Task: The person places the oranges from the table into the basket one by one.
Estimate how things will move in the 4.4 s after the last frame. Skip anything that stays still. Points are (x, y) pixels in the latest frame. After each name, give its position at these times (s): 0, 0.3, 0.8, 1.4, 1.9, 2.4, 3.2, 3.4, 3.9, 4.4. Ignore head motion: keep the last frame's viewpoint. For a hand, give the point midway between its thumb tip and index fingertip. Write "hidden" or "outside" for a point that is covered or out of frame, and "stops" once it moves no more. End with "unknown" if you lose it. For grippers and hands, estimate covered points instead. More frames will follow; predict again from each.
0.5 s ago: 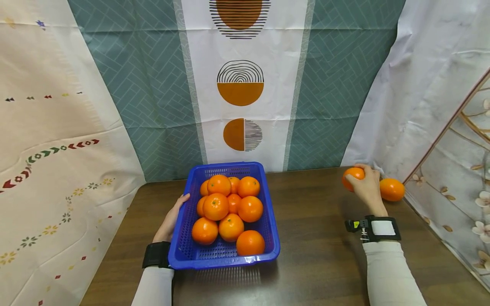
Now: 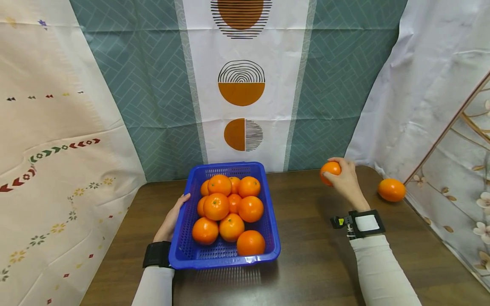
orange: (331, 173) (317, 170) (297, 162) (268, 170) (238, 183) (218, 213) (215, 244) stops
right hand: (325, 167) (311, 165) (289, 160) (258, 171) (228, 186) (208, 219) (205, 252) (206, 253) (205, 252) (206, 227)

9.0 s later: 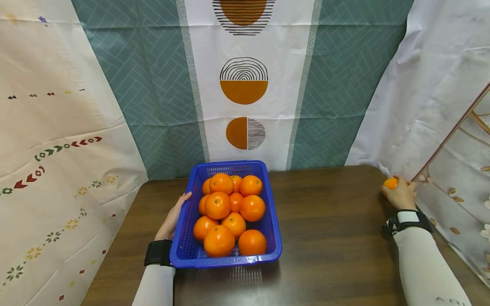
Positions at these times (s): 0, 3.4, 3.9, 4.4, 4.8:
orange: (392, 185) (278, 175) (251, 195) (242, 218) (239, 227)
right hand: (389, 182) (268, 176) (243, 200) (235, 225) (235, 234)

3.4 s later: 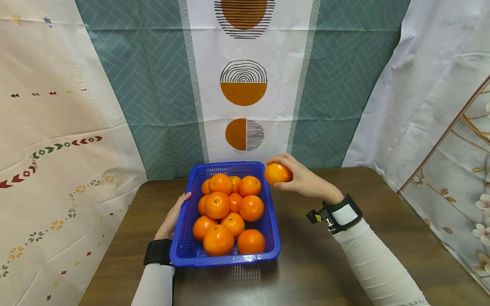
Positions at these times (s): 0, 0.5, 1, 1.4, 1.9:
orange: (277, 174) (251, 194) (241, 216) (239, 225) (241, 224)
right hand: (268, 176) (243, 199) (235, 224) (235, 232) (237, 231)

